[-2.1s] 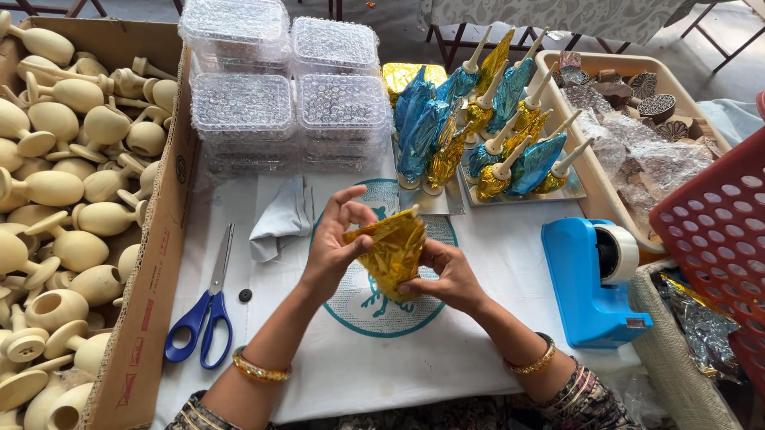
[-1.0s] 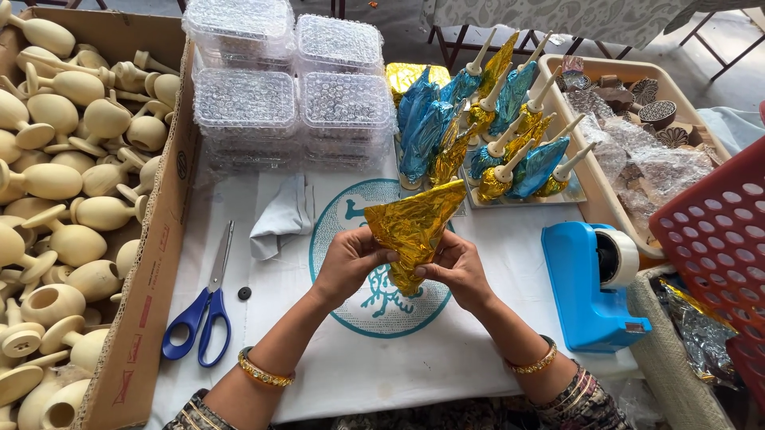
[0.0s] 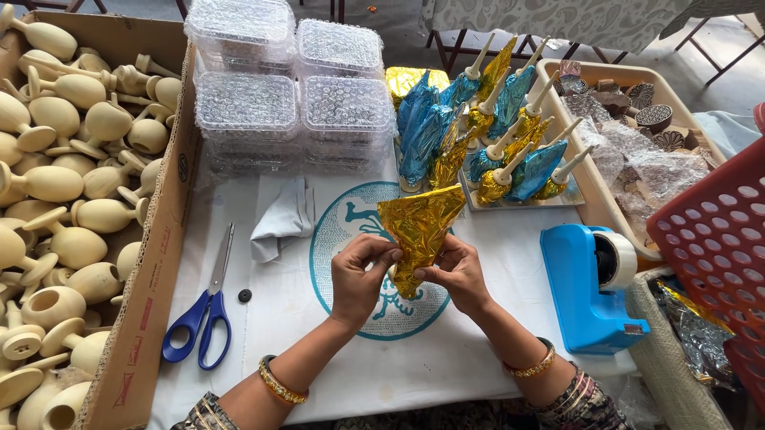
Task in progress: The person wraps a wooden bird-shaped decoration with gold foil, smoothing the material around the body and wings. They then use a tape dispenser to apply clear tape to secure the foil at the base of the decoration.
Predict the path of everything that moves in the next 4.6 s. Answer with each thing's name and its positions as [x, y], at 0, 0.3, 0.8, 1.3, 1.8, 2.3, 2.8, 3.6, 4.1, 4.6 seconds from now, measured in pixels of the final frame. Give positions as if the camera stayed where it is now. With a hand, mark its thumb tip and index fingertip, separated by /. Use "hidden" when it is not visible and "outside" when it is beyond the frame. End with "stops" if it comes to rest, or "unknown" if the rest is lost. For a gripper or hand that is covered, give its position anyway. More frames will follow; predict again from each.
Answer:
gold foil-wrapped wooden bird: [416, 234] [428, 223] [442, 233] [443, 238] [426, 246] [436, 252] stops
strip of clear tape: hidden hidden hidden hidden hidden hidden hidden [634, 298] [645, 334] [637, 342]
left hand: [399, 254]/[400, 252] [417, 268]/[410, 236] [430, 280]/[413, 244] [425, 279]/[414, 245] [408, 272]/[412, 250] [410, 282]/[422, 260] stops
right hand: [420, 274]/[416, 241] [426, 265]/[424, 235] [433, 270]/[419, 244] [441, 264]/[427, 238] [456, 255]/[477, 190] [468, 232]/[476, 214] [651, 329]/[657, 312] [641, 312]/[673, 288] [650, 337]/[713, 299] [628, 344]/[660, 329]

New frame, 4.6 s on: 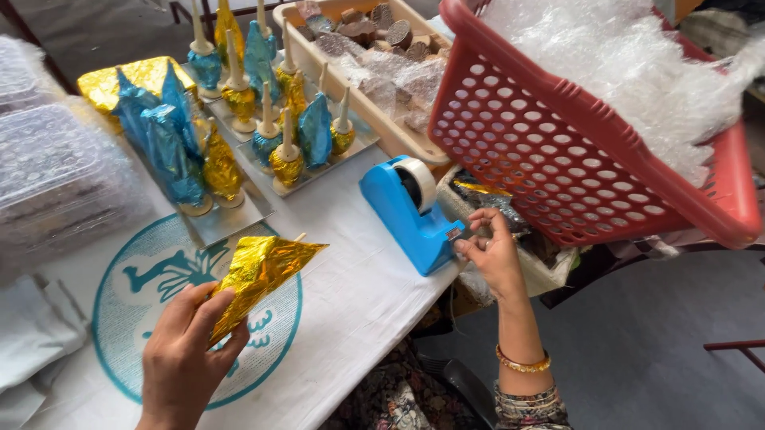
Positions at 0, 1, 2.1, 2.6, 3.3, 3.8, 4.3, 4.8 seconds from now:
gold foil-wrapped wooden bird: [253, 275] [259, 305] [244, 312] [247, 311] [255, 303] [261, 302] [252, 270] [225, 269]
left hand: [245, 320]/[232, 290] [258, 335]/[247, 302] [262, 315]/[229, 283] [264, 317]/[231, 277] [264, 318]/[241, 290] [268, 322]/[244, 302] [258, 308]/[230, 293] [208, 293]/[203, 278]
right hand: [458, 243]/[472, 219] [265, 294]/[236, 268] [251, 295]/[239, 265] [249, 294]/[238, 270] [261, 286]/[249, 281] [289, 307]/[264, 288] [283, 278]/[272, 220] [228, 306]/[216, 267]

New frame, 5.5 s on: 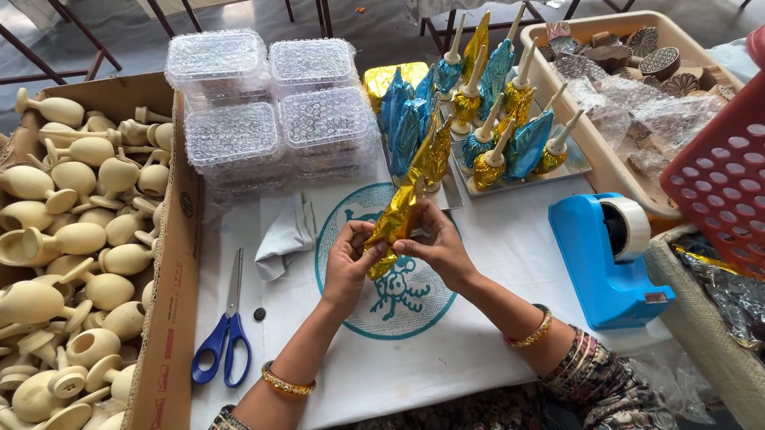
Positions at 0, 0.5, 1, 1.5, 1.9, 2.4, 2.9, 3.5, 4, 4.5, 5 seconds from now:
gold foil-wrapped wooden bird: [396, 220] [386, 215] [399, 219] [394, 223] [401, 217] [417, 209] [414, 216] [417, 211] [418, 220] [404, 223] [414, 217]
left hand: [384, 245]/[377, 232] [366, 237]/[368, 239] [374, 244]/[378, 245] [375, 247]/[376, 241] [380, 246]/[383, 234] [385, 255]/[381, 249] [389, 264]/[390, 261] [388, 255]/[390, 255] [373, 244]/[372, 239] [371, 253]/[376, 252] [396, 259]/[386, 248]
right hand: [397, 244]/[403, 206] [396, 251]/[398, 211] [400, 241]/[403, 225] [395, 255]/[387, 245] [403, 241]/[404, 227] [401, 240]/[397, 239] [397, 251]/[392, 248] [401, 245]/[396, 242] [405, 247]/[399, 243] [394, 256]/[387, 251] [404, 248]/[398, 244]

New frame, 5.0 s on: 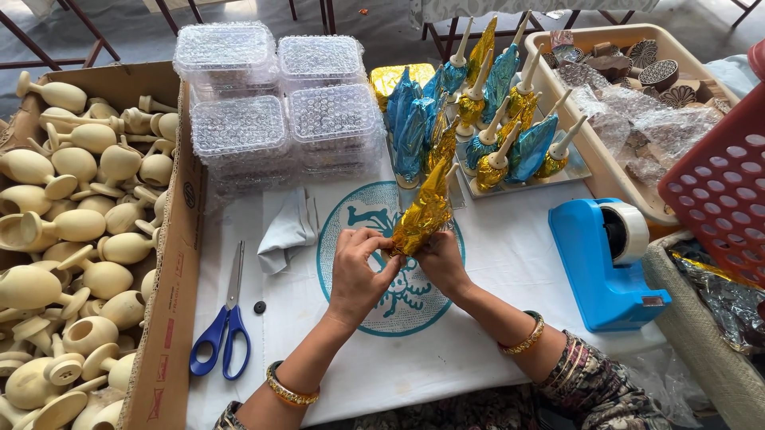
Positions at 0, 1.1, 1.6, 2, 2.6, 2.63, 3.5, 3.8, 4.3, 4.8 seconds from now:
gold foil-wrapped wooden bird: [421, 217] [405, 215] [380, 226] [397, 229] [403, 233] [403, 234] [405, 236] [403, 235] [402, 231] [407, 221]
left hand: [403, 258]/[393, 246] [400, 259]/[390, 251] [394, 259]/[381, 248] [374, 234]/[363, 188] [406, 204]/[405, 202] [407, 203]/[405, 201] [412, 206]/[413, 205] [414, 204]/[414, 201] [390, 257]/[382, 237] [394, 254]/[386, 240]
right hand: [408, 248]/[402, 244] [404, 240]/[406, 222] [386, 263]/[397, 203] [406, 252]/[404, 195] [413, 254]/[404, 198] [413, 253]/[404, 198] [396, 263]/[398, 205] [399, 262]/[397, 209] [401, 262]/[397, 210] [403, 257]/[400, 216]

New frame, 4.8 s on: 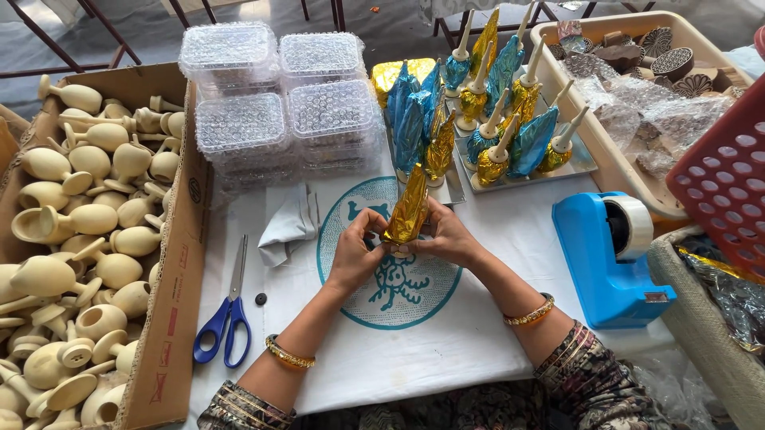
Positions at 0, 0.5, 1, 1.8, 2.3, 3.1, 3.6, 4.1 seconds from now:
left hand: [395, 247]/[387, 232] [393, 246]/[387, 236] [391, 248]/[385, 239] [388, 244]/[391, 243] [392, 241]/[401, 228] [397, 243]/[404, 238] [396, 243]/[400, 244] [409, 255]/[402, 247]
right hand: [403, 249]/[401, 209] [415, 219]/[429, 161] [408, 185]/[409, 179] [417, 177]/[426, 182] [411, 186]/[416, 186] [419, 188]/[421, 187] stops

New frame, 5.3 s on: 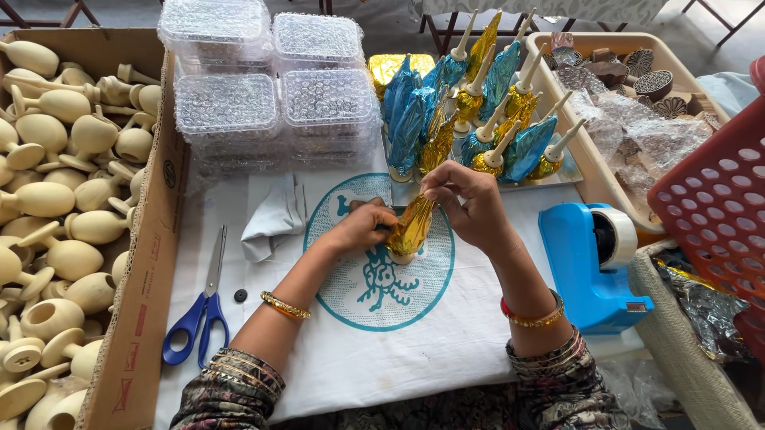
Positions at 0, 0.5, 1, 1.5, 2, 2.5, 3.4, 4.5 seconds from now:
gold foil-wrapped wooden bird: [411, 227] [412, 229] [413, 226] [409, 220] [404, 212] [402, 206] [409, 218] [412, 211]
left hand: [389, 240]/[405, 233] [390, 235]/[393, 234] [417, 259]/[402, 244] [413, 254]/[402, 239] [411, 257]/[405, 243] [410, 253]/[407, 239] [407, 262]/[407, 249] [401, 243]/[398, 239]
right hand: [428, 189]/[430, 190] [425, 192]/[427, 192] [424, 192]/[425, 192] [441, 232]/[438, 220] [417, 240]/[413, 237] [415, 244]/[410, 238] [413, 247]/[403, 241] [414, 238]/[410, 239]

